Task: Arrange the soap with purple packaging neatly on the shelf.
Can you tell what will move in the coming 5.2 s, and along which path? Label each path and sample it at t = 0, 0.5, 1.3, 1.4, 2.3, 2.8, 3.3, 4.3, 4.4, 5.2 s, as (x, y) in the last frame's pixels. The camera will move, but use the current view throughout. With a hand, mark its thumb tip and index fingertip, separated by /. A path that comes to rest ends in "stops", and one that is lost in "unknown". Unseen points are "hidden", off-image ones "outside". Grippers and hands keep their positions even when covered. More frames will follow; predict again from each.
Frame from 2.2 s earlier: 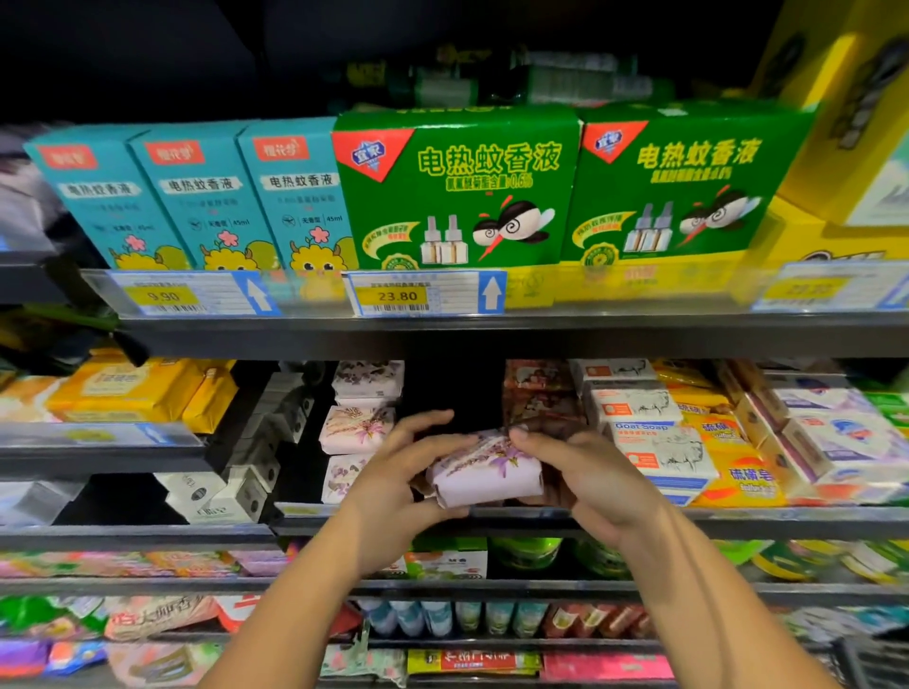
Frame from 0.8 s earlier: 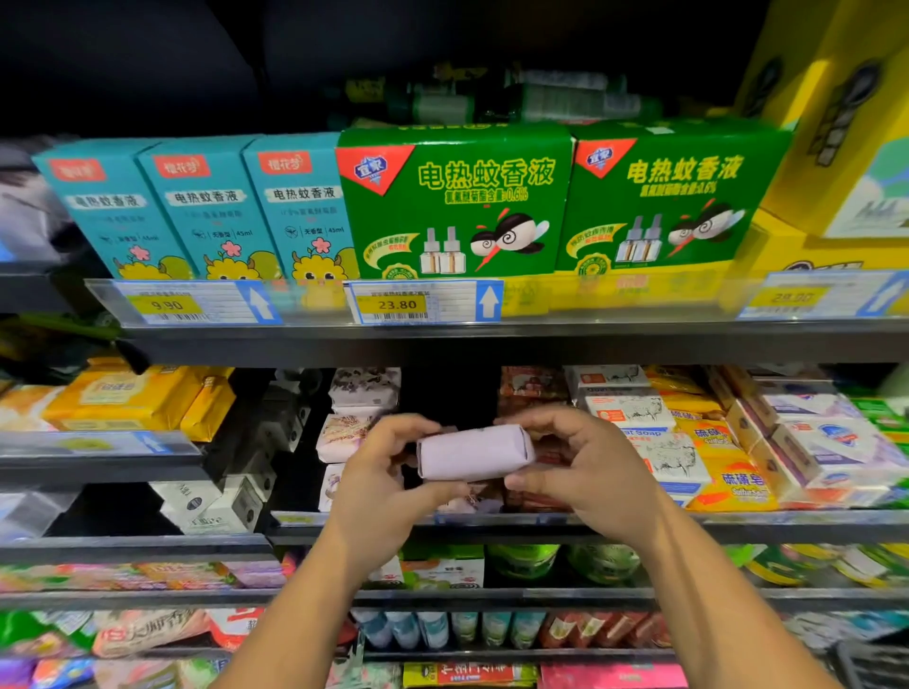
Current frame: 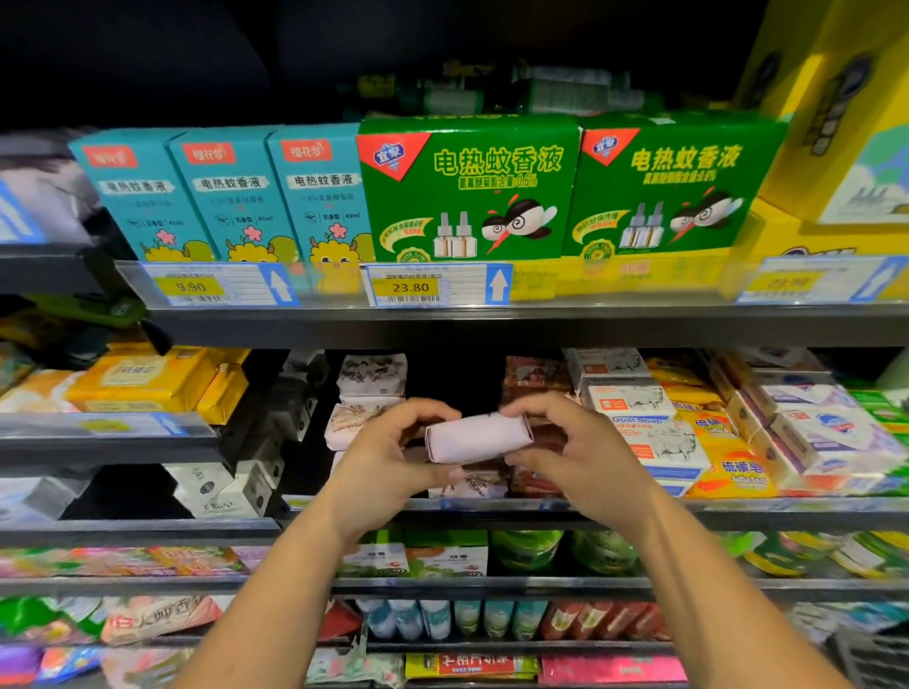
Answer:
purple floral soap bar: (479, 438) (414, 441) (364, 419) (365, 419) (358, 416) stops
purple floral soap bar: (469, 486) (469, 486) (469, 486) (469, 486) (468, 440) (507, 463) (487, 447) (468, 434) (470, 441) (449, 455)
left hand: (468, 475)/(459, 417) (415, 461)/(402, 426) (360, 441)/(364, 397) (360, 441)/(361, 396) (405, 452)/(404, 420) (480, 474)/(482, 421) (465, 444)/(451, 399) (449, 438)/(442, 410) (461, 464)/(428, 390) (476, 468)/(455, 426)
right hand: (514, 457)/(504, 415) (464, 457)/(448, 405) (474, 478)/(478, 463) (474, 480)/(482, 468) (471, 438)/(471, 411) (521, 419)/(505, 444) (511, 439)/(503, 418) (501, 414)/(491, 398) (498, 410)/(488, 410) (455, 505)/(454, 448)

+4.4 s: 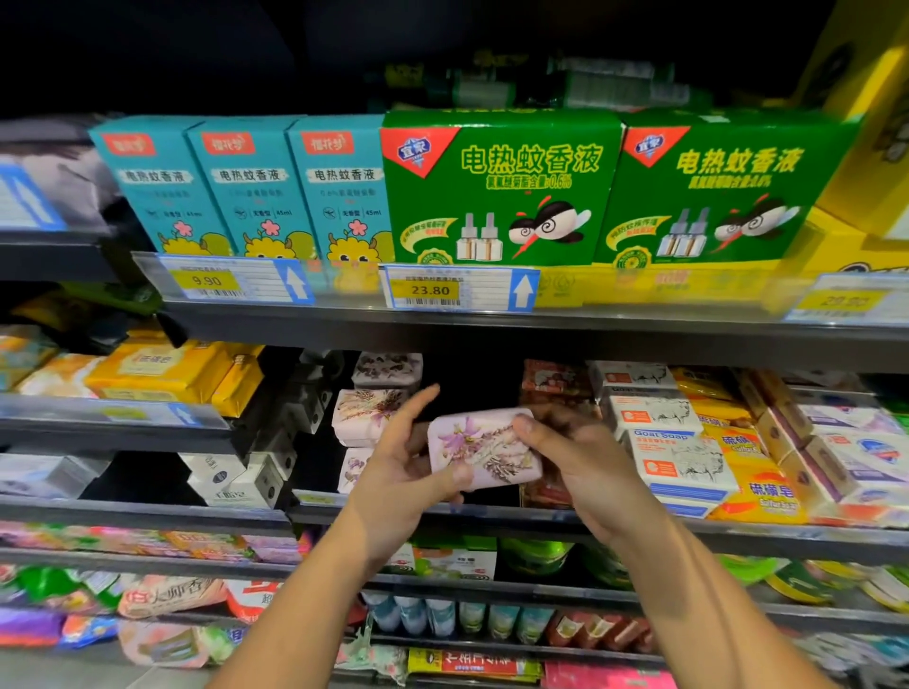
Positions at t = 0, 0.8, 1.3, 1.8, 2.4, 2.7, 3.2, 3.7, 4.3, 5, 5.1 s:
purple floral soap bar: (369, 416) (369, 416) (369, 416) (369, 416) (369, 416) (369, 416) (369, 416) (369, 416) (370, 415) (392, 416) (418, 419)
purple floral soap bar: (484, 449) (462, 464) (506, 470) (495, 458) (474, 460) (466, 472) (463, 479) (468, 478) stops
purple floral soap bar: (388, 369) (388, 369) (388, 369) (388, 369) (388, 369) (388, 369) (388, 369) (388, 369) (388, 369) (439, 371) (461, 373)
left hand: (474, 473)/(443, 393) (490, 481)/(469, 434) (499, 518)/(492, 450) (475, 475)/(463, 421) (451, 484)/(443, 460) (443, 491)/(446, 455) (394, 468)/(388, 446) (364, 439)/(341, 421) (384, 448)/(366, 404) (401, 431)/(394, 381) (422, 432)/(415, 383)
right hand: (515, 419)/(504, 417) (465, 515)/(467, 455) (510, 493)/(520, 416) (515, 462)/(514, 415) (495, 478)/(488, 439) (481, 468)/(470, 444) (473, 479)/(474, 456) (476, 466)/(459, 445) (417, 386)/(415, 350) (462, 377)/(461, 347) (481, 376)/(481, 349)

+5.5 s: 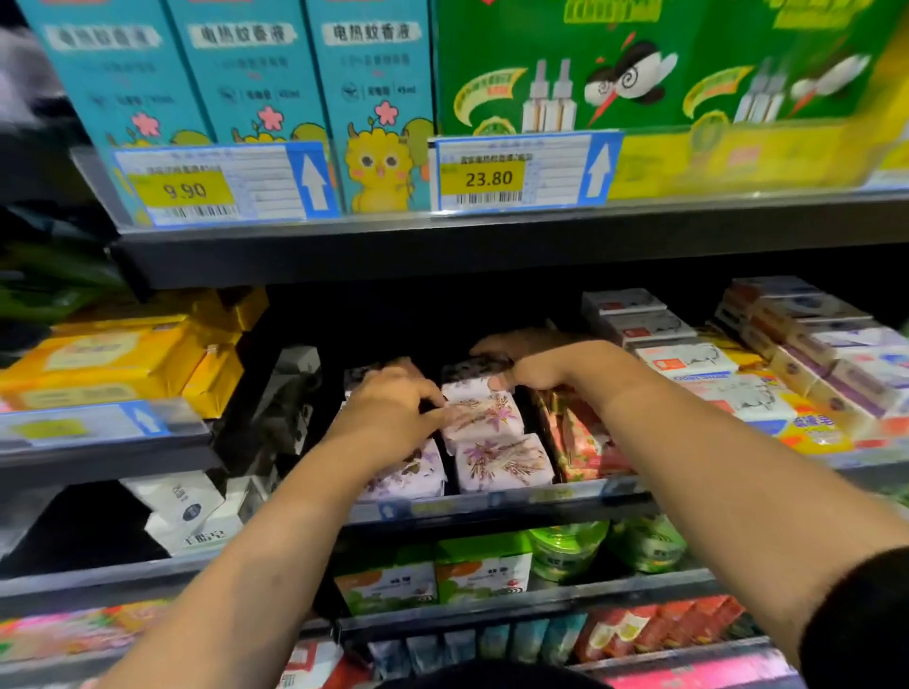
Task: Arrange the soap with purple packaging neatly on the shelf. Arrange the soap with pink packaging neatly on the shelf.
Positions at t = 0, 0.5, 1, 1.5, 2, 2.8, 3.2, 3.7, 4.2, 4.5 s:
purple floral soap bar: hidden (383, 421) (374, 425) (382, 409) (450, 393) (476, 407) (485, 402) (495, 390) stops
purple floral soap bar: (369, 376) (369, 376) (372, 377) (421, 338) (476, 344) (488, 364) stops
purple floral soap bar: (405, 473) (405, 473) (405, 473) (405, 473) (405, 473) (405, 473) (405, 473) (404, 460) (497, 439) (538, 438)
left hand: (448, 407)/(442, 398) (388, 428)/(359, 390) (374, 438)/(355, 395) (391, 422)/(368, 387) (458, 410)/(437, 371) (467, 415)/(463, 401) (477, 398)/(456, 382) (417, 486)/(397, 429) (500, 486)/(467, 420) (538, 464)/(514, 433)
right hand: (483, 386)/(474, 359) (460, 371)/(470, 379) (400, 389)/(384, 367) (444, 354)/(434, 325) (497, 354)/(479, 325) (463, 358)/(472, 357) (453, 348)/(464, 360) (493, 405)/(484, 367) (582, 434)/(575, 400) (638, 460)/(607, 400)

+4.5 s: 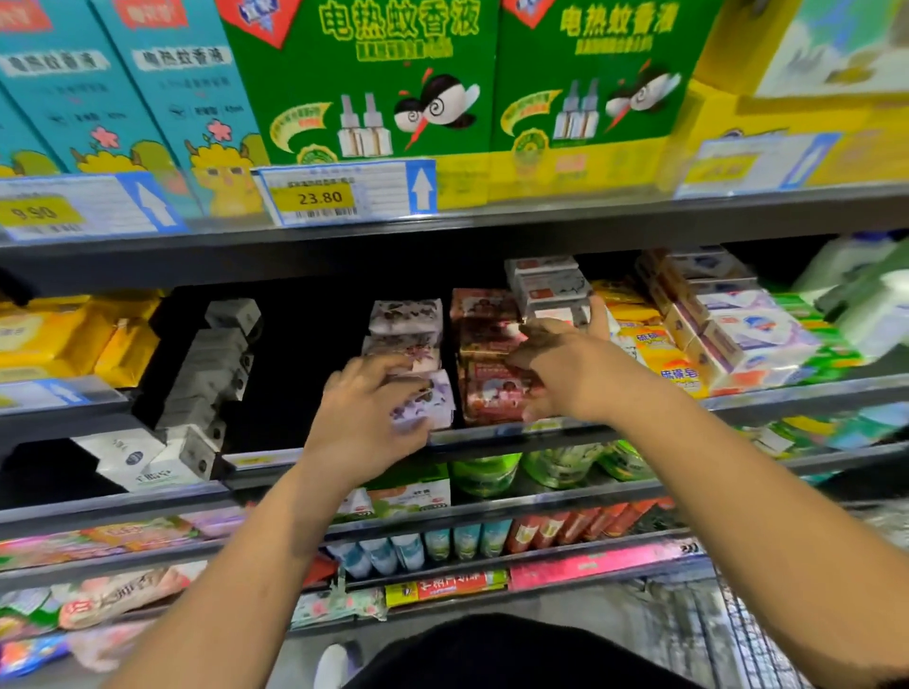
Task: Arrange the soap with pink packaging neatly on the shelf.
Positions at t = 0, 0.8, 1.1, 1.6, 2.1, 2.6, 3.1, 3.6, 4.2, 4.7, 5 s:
pink goat soap box: (497, 391) (501, 361) (507, 364) (514, 382) (516, 376) (513, 375) (471, 398) (505, 393) (511, 400) (507, 369) (482, 372)
left hand: (427, 418)/(416, 388) (484, 388)/(475, 333) (506, 387)/(490, 321) (519, 412)/(486, 340) (503, 390)/(485, 350) (508, 448)/(478, 323) (487, 386)/(463, 368) (509, 428)/(474, 363) (495, 376)/(478, 354) (493, 390)/(484, 336) (460, 404)/(458, 362)
right hand: (517, 412)/(503, 358) (519, 390)/(512, 322) (553, 350)/(539, 333) (547, 369)/(533, 357) (547, 354)/(535, 350) (550, 352)/(539, 363) (501, 418)/(500, 355) (519, 416)/(525, 360) (544, 396)/(541, 348) (537, 391)/(543, 343) (514, 404)/(512, 337)

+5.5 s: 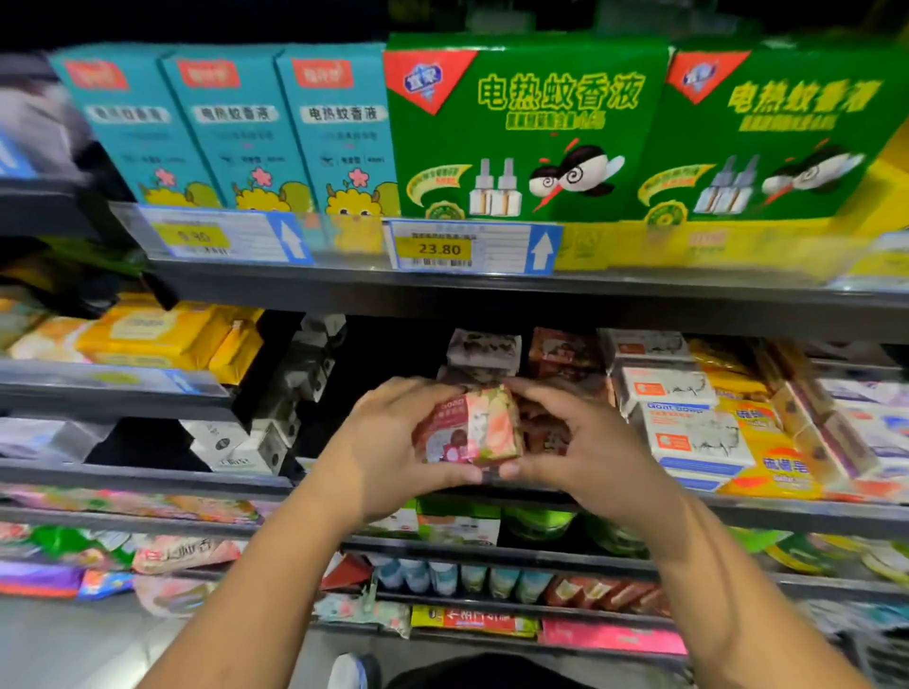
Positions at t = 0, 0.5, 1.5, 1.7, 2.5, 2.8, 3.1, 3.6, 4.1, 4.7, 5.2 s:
pink goat soap box: (467, 428) (375, 418) (367, 436) stops
pink goat soap box: (575, 385) (575, 385) (575, 385) (566, 393) (563, 409) (565, 399) (567, 392) (543, 416) (541, 431) (528, 419) (538, 418)
left hand: (485, 478)/(462, 385) (383, 448)/(377, 386) (432, 407)/(430, 377) (519, 419)/(512, 358) (537, 429)/(522, 379) (532, 427)/(524, 382) (529, 426)/(525, 385) (524, 440)/(528, 377) (518, 484)/(525, 375) (519, 411)/(512, 349) (524, 439)/(520, 393)
right hand: (493, 472)/(500, 378) (461, 421)/(462, 364) (543, 416)/(534, 405) (577, 419)/(576, 369) (579, 438)/(570, 384) (568, 431)/(571, 359) (568, 427)/(583, 366) (565, 400)/(560, 407) (575, 413)/(563, 413) (559, 418)/(551, 417) (590, 406)/(556, 424)

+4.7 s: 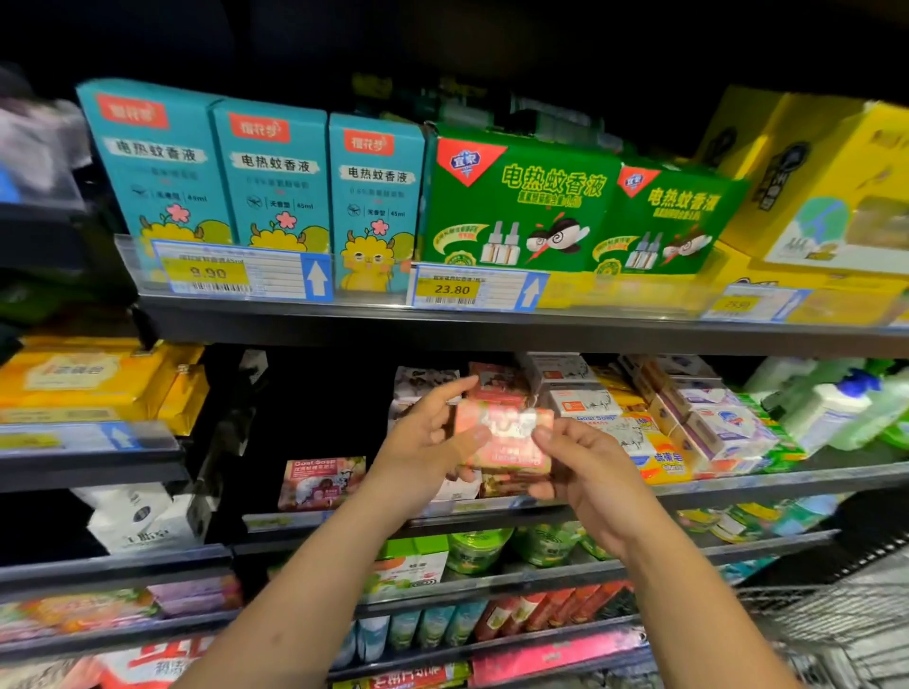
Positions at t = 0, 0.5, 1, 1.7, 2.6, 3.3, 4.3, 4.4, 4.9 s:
pink goat soap box: (503, 436) (511, 434) (524, 442) (498, 438) (519, 459) (496, 439) (331, 444) (332, 443) (323, 441)
left hand: (493, 430)/(483, 377) (499, 455)/(497, 413) (501, 500)/(505, 387) (534, 459)/(509, 409) (493, 418)/(492, 442) (498, 485)/(493, 390) (339, 446)/(344, 414) (339, 446)/(345, 414) (419, 413)/(402, 418)
right hand: (532, 431)/(518, 433) (556, 418)/(519, 440) (554, 430)/(529, 434) (484, 505)/(486, 461) (533, 432)/(527, 456) (513, 415)/(504, 412) (420, 452)/(427, 405) (420, 452)/(428, 405) (476, 427)/(477, 404)

